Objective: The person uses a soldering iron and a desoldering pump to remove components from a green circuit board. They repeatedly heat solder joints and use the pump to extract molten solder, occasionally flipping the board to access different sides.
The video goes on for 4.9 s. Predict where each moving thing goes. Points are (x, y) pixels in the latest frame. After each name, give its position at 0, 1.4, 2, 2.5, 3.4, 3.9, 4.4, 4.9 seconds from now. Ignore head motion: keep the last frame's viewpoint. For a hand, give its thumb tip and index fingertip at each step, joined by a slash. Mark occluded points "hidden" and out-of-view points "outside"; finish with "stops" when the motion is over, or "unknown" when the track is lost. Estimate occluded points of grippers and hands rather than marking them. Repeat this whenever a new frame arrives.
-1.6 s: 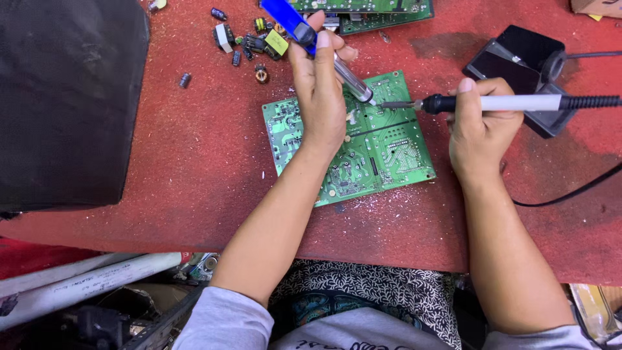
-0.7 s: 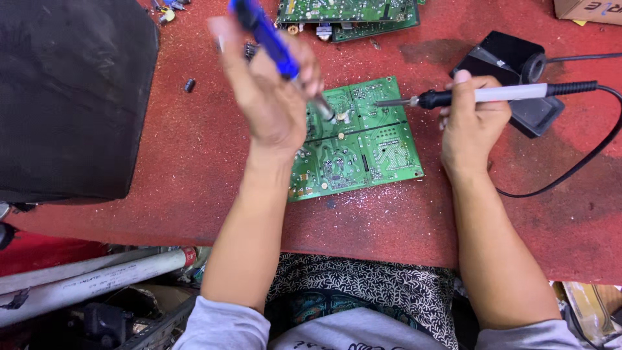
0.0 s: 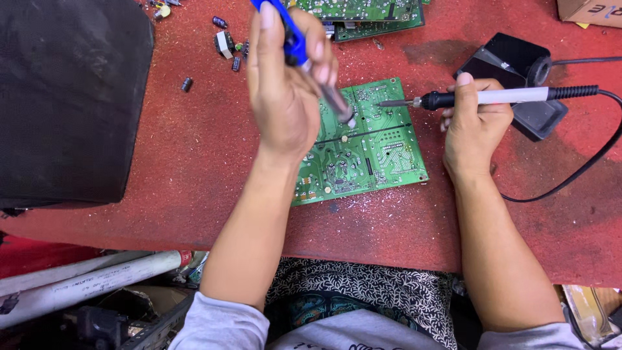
blue and silver desoldering pump: (306, 64) (469, 76) (225, 126) (244, 107) (229, 139) (208, 115) (228, 100) (201, 119)
white and black soldering iron: (483, 97) (560, 95) (515, 95) (520, 92) (524, 92) (502, 93) (483, 92) (486, 96)
green circuit board with a black stripe: (346, 139) (346, 139) (346, 139) (346, 139) (346, 139) (346, 139) (344, 131) (339, 94)
left hand: (270, 17)/(305, 41) (471, 92)/(487, 45) (132, 93)/(226, 124) (201, 87)/(247, 28) (169, 116)/(257, 94) (168, 98)/(198, 54) (234, 68)/(239, 75) (211, 92)/(234, 92)
right hand: (466, 76)/(458, 92) (558, 67)/(535, 86) (510, 70)/(481, 92) (521, 67)/(490, 85) (527, 67)/(493, 85) (488, 72)/(476, 74) (477, 67)/(452, 71) (491, 74)/(472, 84)

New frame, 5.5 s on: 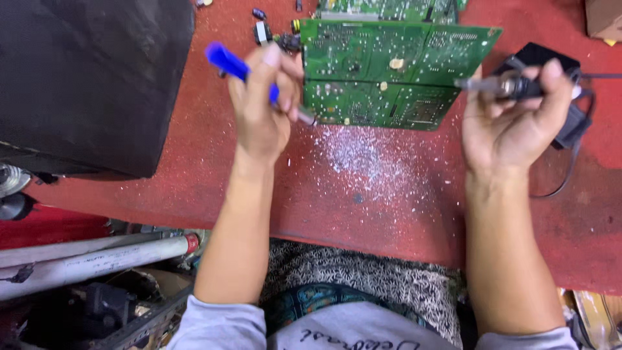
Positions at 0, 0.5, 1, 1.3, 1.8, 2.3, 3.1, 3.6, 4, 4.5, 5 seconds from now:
blue and silver desoldering pump: (264, 87) (295, 40) (296, 54) (261, 31) (284, 22) (313, 142) (308, 37) (316, 155) (311, 155) (330, 118) (328, 119)
white and black soldering iron: (539, 88) (528, 62) (516, 71) (538, 81) (531, 90) (551, 93) (594, 88) (577, 92) (550, 105) (530, 122) (524, 130)
green circuit board with a black stripe: (387, 78) (389, 73) (382, 100) (381, 101) (381, 101) (381, 102) (410, 56) (396, 99) (390, 96) stops
left hand: (274, 55)/(299, 78) outside/(322, 28) (313, 0)/(320, 36) outside/(255, 0) outside (322, 140)/(336, 129) (343, 42)/(319, 39) (339, 145)/(333, 144) (338, 156)/(327, 146) (385, 156)/(358, 58) (382, 152)/(347, 58)
right hand: (548, 66)/(531, 81) (536, 32)/(512, 47) (512, 41)/(489, 58) (521, 63)/(513, 70) (525, 73)/(508, 80) (539, 75)/(542, 75) (583, 68)/(597, 65) (571, 75)/(565, 74) (531, 87)/(526, 98) (509, 105)/(507, 113) (502, 111)/(503, 121)

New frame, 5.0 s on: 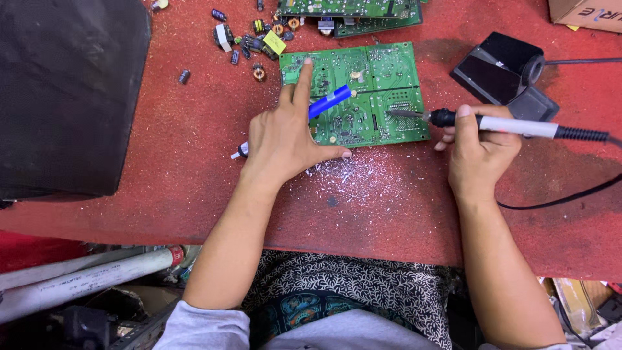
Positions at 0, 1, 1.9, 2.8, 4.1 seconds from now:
blue and silver desoldering pump: (292, 123) (294, 124) (295, 124) (267, 39) (347, 56)
white and black soldering iron: (488, 123) (482, 136) (480, 139) (479, 140) (485, 130)
left hand: (351, 154)/(306, 60) (351, 155)/(304, 62) (354, 154)/(306, 68) (284, 21)/(292, 42) (344, 32)/(349, 39)
right hand: (465, 105)/(467, 115) (461, 115)/(463, 129) (458, 121)/(462, 129) (458, 122)/(462, 127) (466, 112)/(466, 121)

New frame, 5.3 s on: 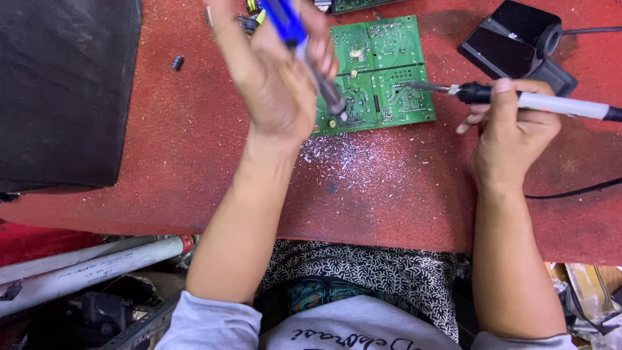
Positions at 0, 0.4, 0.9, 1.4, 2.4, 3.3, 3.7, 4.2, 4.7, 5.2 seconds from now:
blue and silver desoldering pump: (301, 49) (308, 70) (316, 46) (330, 36) (334, 37) stops
white and black soldering iron: (520, 99) (506, 99) (496, 99) (496, 101) (492, 104) (494, 99) (494, 67) (492, 86) (500, 70) (494, 41)
left hand: (221, 8)/(306, 43) (286, 29)/(315, 19) (285, 17)/(316, 22) (305, 9)/(325, 17) (312, 14)/(328, 20) stops
right hand: (505, 81)/(505, 90) (487, 81)/(487, 89) (475, 83)/(478, 90) (476, 83)/(477, 93) (472, 88)/(472, 93) (471, 82)/(473, 91) (465, 51)/(469, 76) (471, 61)/(474, 89) (481, 48)/(479, 76) (473, 24)/(471, 38)

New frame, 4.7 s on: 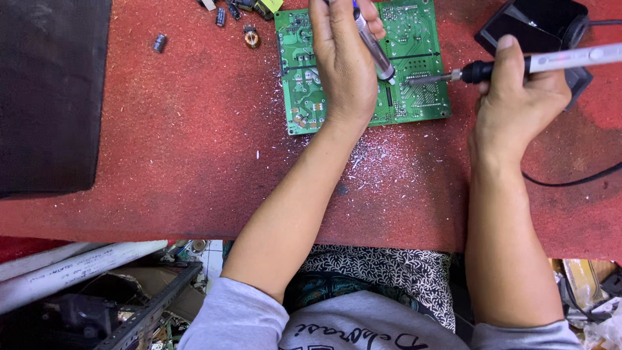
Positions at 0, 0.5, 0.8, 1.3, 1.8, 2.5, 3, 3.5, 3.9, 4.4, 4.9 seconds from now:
white and black soldering iron: (530, 64) (526, 31) (525, 29) (523, 49) (525, 50) (526, 55) (527, 59) (529, 60) (531, 59) (527, 58) (524, 57)
right hand: (511, 38)/(505, 69) (504, 10)/(500, 26) (505, 9)/(499, 28) (508, 29)/(506, 54) (510, 30)/(506, 56) (510, 36)/(507, 59) (513, 39)/(509, 62) (515, 40)/(508, 64) (516, 39)/(511, 64) (512, 38)/(507, 64) (509, 38)/(505, 61)

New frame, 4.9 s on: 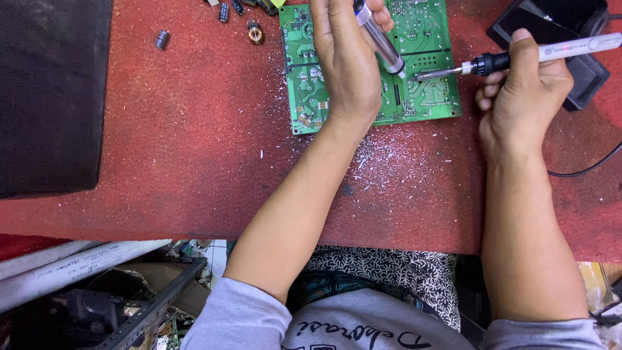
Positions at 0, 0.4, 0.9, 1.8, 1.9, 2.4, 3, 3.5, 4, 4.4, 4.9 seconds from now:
blue and silver desoldering pump: (364, 17) (363, 16) (370, 19) (371, 19) (371, 19) (371, 19) (373, 19) (393, 19) (404, 20) (323, 100) (322, 73)
white and black soldering iron: (538, 53) (539, 55) (540, 55) (538, 57) (538, 57) (538, 60) (540, 60) (573, 59) (610, 58) (555, 53) (544, 55)
left hand: outside outside outside outside outside outside outside outside/(397, 1) (426, 10)/outside (239, 37)/(333, 113) (289, 20)/(309, 12)
right hand: (523, 34)/(518, 58) (522, 34)/(519, 57) (522, 36)/(519, 58) (521, 37)/(518, 60) (520, 37)/(518, 60) (520, 38)/(518, 64) (518, 39)/(516, 66) (559, 36)/(545, 65) (606, 29)/(576, 62) (539, 31)/(526, 62) (527, 33)/(516, 60)

